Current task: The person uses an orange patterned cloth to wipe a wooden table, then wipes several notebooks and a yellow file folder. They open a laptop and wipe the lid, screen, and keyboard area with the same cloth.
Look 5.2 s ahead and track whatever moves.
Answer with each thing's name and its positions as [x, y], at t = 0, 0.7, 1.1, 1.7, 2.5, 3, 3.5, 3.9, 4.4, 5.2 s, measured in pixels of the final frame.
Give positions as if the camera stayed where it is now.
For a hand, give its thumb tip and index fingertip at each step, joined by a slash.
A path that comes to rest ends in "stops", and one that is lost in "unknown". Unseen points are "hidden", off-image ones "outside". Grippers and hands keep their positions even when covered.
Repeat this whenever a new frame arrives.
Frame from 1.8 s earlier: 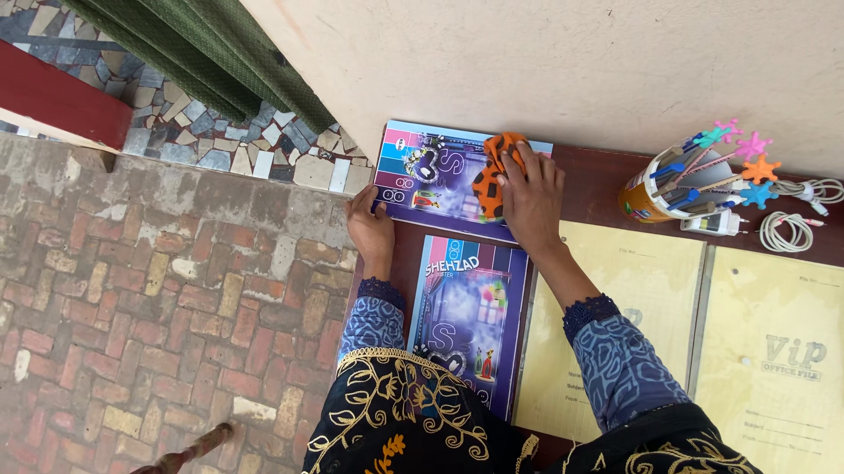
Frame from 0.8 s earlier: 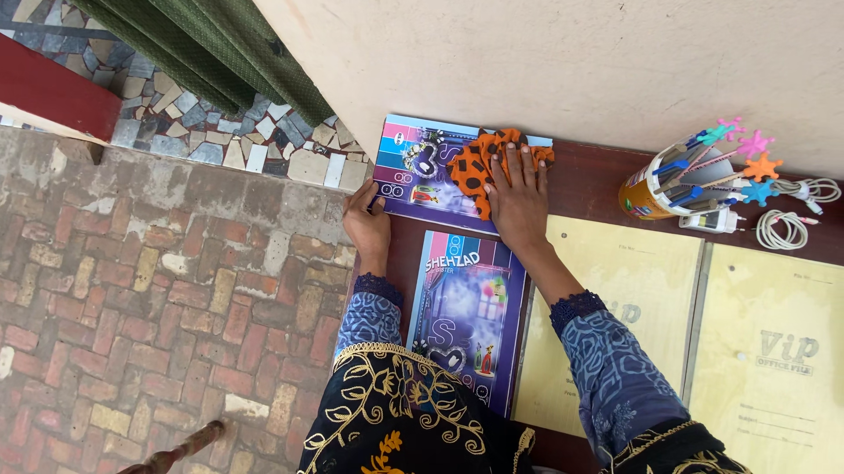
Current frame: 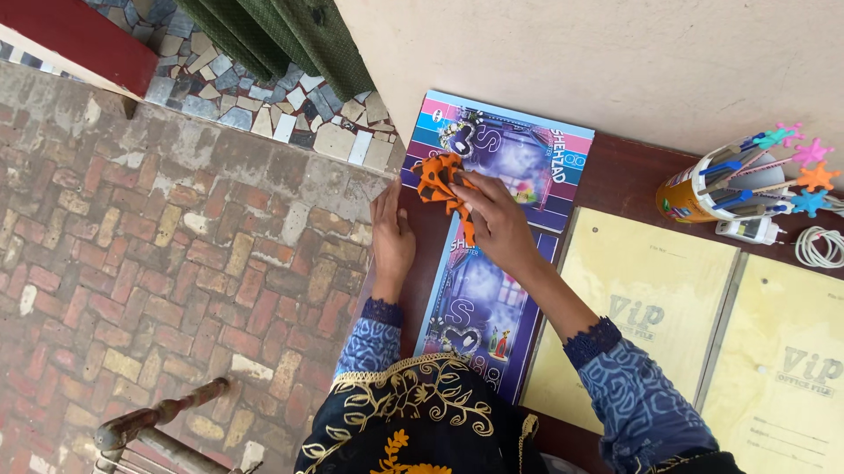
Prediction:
orange patterned cloth: [442, 187] [387, 386] [384, 437] outside [484, 468] [487, 378] [508, 259] [512, 276] [447, 435] [486, 454]
left hand: [399, 217]/[396, 181] [360, 353]/[358, 333] [453, 397]/[457, 374] [436, 408]/[426, 375] [422, 375]/[426, 344] [440, 399]/[436, 352] [437, 395]/[434, 345] [440, 393]/[431, 326] [434, 387]/[430, 329] [422, 393]/[425, 338]
right hand: [469, 212]/[452, 188] [379, 431]/[374, 385] outside/[408, 460] outside/[540, 460] [503, 465]/[528, 439] [501, 382]/[503, 364] [476, 290]/[490, 260] [477, 308]/[493, 277] outside/[444, 455] [504, 450]/[518, 431]

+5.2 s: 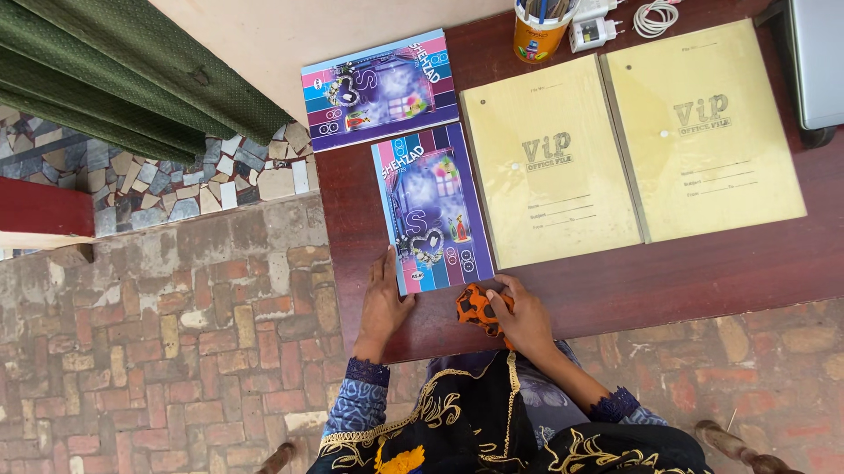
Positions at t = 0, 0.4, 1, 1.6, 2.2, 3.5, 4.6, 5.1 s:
orange patterned cloth: [481, 308] [529, 274] [504, 131] [560, 184] [766, 236] [790, 128] [708, 173] outside
left hand: [412, 294]/[390, 247] [451, 269]/[426, 215] [518, 220]/[494, 164] [517, 224]/[496, 160] [508, 219]/[499, 154] [638, 209]/[626, 131] [640, 212]/[632, 140] [645, 213]/[634, 137]
right hand: [491, 294]/[499, 280] [539, 254]/[538, 255] [503, 155]/[494, 131] [548, 213]/[553, 186] [796, 240]/[797, 222] [811, 122]/[806, 106] [689, 201]/[692, 168] outside

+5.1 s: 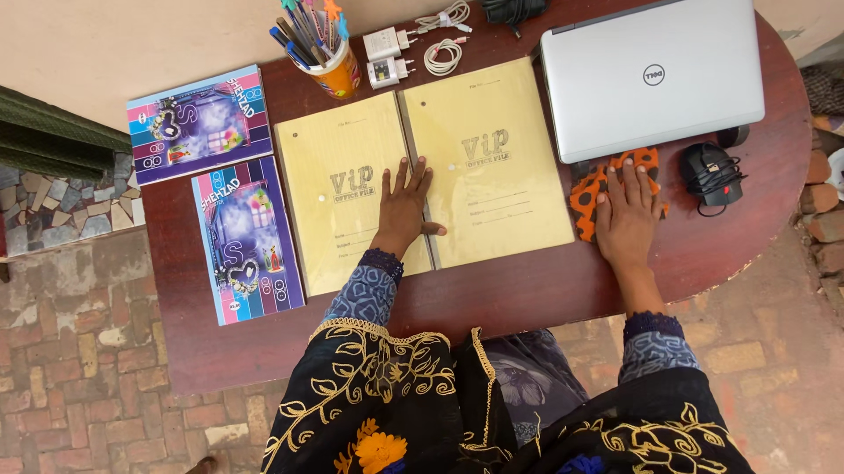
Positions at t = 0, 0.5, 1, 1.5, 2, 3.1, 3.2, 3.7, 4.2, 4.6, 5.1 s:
orange patterned cloth: [611, 190] [514, 295] [322, 340] [278, 353] [217, 380] [654, 208] [640, 186] [713, 240] [773, 114] [780, 175] [808, 73]
left hand: [442, 237]/[427, 168] [473, 332]/[463, 289] [342, 391]/[319, 364] [301, 399]/[269, 376] [254, 403]/[223, 386] [600, 290]/[597, 252] [624, 275]/[621, 239] [721, 228]/[708, 182] [731, 200]/[718, 136] [726, 199]/[732, 148] [763, 185]/[749, 146]
right hand: [604, 199]/[615, 173] [498, 305]/[515, 278] [328, 370]/[311, 339] [303, 390]/[274, 369] [231, 409]/[202, 391] [656, 201]/[667, 174] [641, 176]/[657, 148] [703, 249]/[694, 227] [773, 124]/[776, 109] [805, 168]/[812, 149] [792, 92]/[790, 61]

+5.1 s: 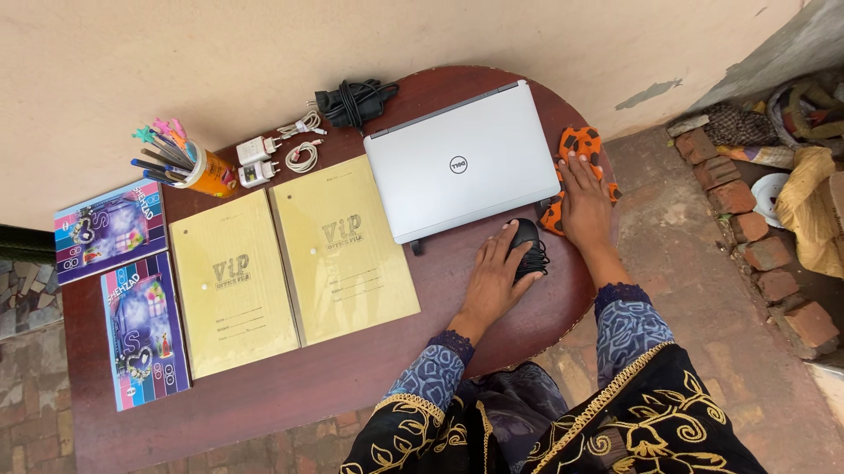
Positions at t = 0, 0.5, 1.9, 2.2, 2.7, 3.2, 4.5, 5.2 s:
orange patterned cloth: [578, 174] [586, 232] [596, 141] [544, 110] [564, 76] [419, 92] [498, 131] [420, 150]
silver Dell laptop: [459, 165] [459, 165] [459, 165] [468, 178] [477, 171] [479, 166] [472, 171] [471, 163]
left hand: [540, 277]/[528, 243] [528, 248]/[520, 223] [519, 133]/[482, 111] [407, 170]/[373, 167] [412, 183]/[387, 176] [411, 178]/[379, 171] [412, 190]/[377, 178] [385, 209]/[381, 188]
right hand: [570, 189]/[563, 164] [610, 221]/[614, 217] [604, 139]/[584, 132] [548, 92]/[540, 99] [565, 65]/[575, 57] [412, 128]/[420, 108] [509, 107]/[510, 99] [418, 155]/[412, 125]

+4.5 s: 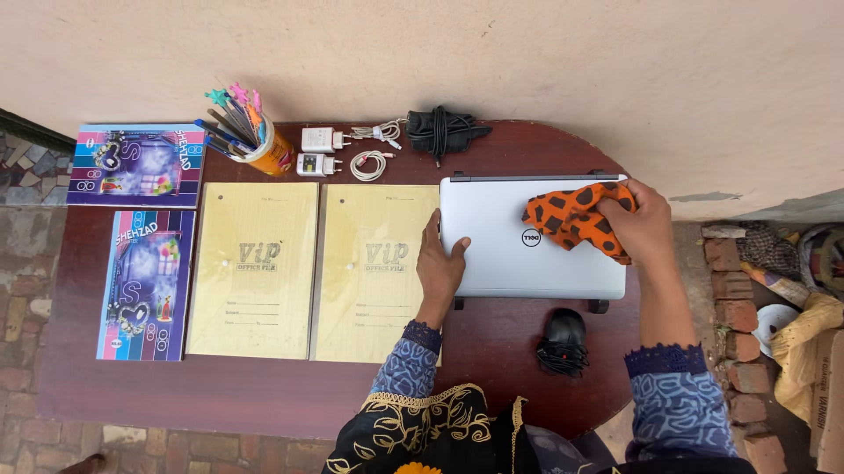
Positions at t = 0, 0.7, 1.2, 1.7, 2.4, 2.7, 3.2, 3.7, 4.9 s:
orange patterned cloth: [580, 219] [495, 207] [481, 243] [606, 247] [585, 291] [562, 302] [556, 306] [565, 311] [653, 220]
silver Dell laptop: [531, 237] [535, 232] [536, 227] [535, 229] [539, 234] [537, 232] [536, 231] [537, 230] [526, 217]
left hand: [468, 238]/[435, 211] [433, 246]/[436, 224] [431, 260]/[439, 241] [481, 287]/[482, 260] [480, 292]/[444, 245] [481, 293]/[444, 248] [480, 294]/[447, 255] [474, 292]/[443, 254] [468, 287]/[438, 253]
right hand: [603, 202]/[606, 192] [491, 211]/[496, 179] [480, 254]/[490, 218] [609, 254]/[608, 217] [533, 297]/[521, 265] [522, 289]/[511, 252] [513, 287]/[505, 256] [517, 295]/[506, 261] [571, 176]/[554, 158]

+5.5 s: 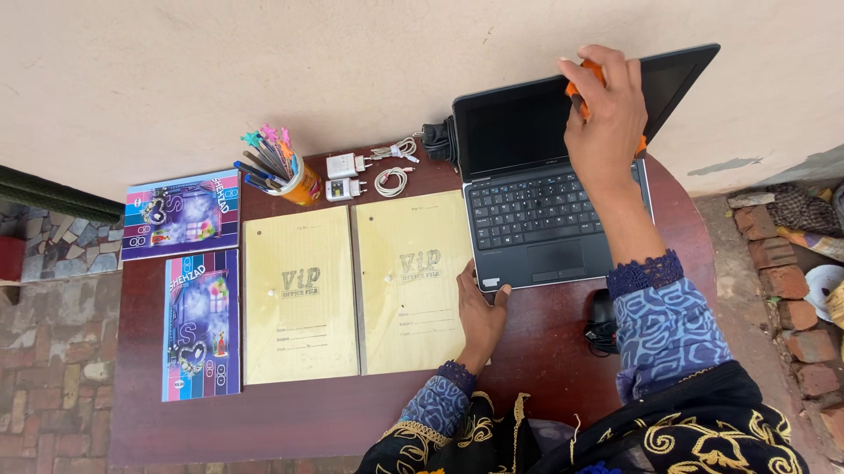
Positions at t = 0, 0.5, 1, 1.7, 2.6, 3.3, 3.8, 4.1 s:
orange patterned cloth: [596, 99] [550, 191] [523, 192] [493, 244] [505, 168] [512, 160] [492, 99] [649, 49]
silver Dell laptop: [561, 171] [564, 169] [560, 166] [563, 173] [569, 169] [562, 145] [562, 156] [561, 156]
left hand: [507, 287]/[471, 258] [484, 274]/[469, 237] [485, 276]/[469, 234] [486, 276]/[477, 242] [451, 172]/[448, 151] [461, 105]/[458, 73] [453, 121]/[460, 97] [458, 114]/[463, 95]
right hand: [581, 104]/[565, 75] [526, 213]/[556, 182] [526, 213]/[521, 184] [489, 275]/[474, 245] [520, 195]/[501, 173] [528, 186]/[495, 171] [482, 132]/[462, 114] [601, 90]/[646, 46]

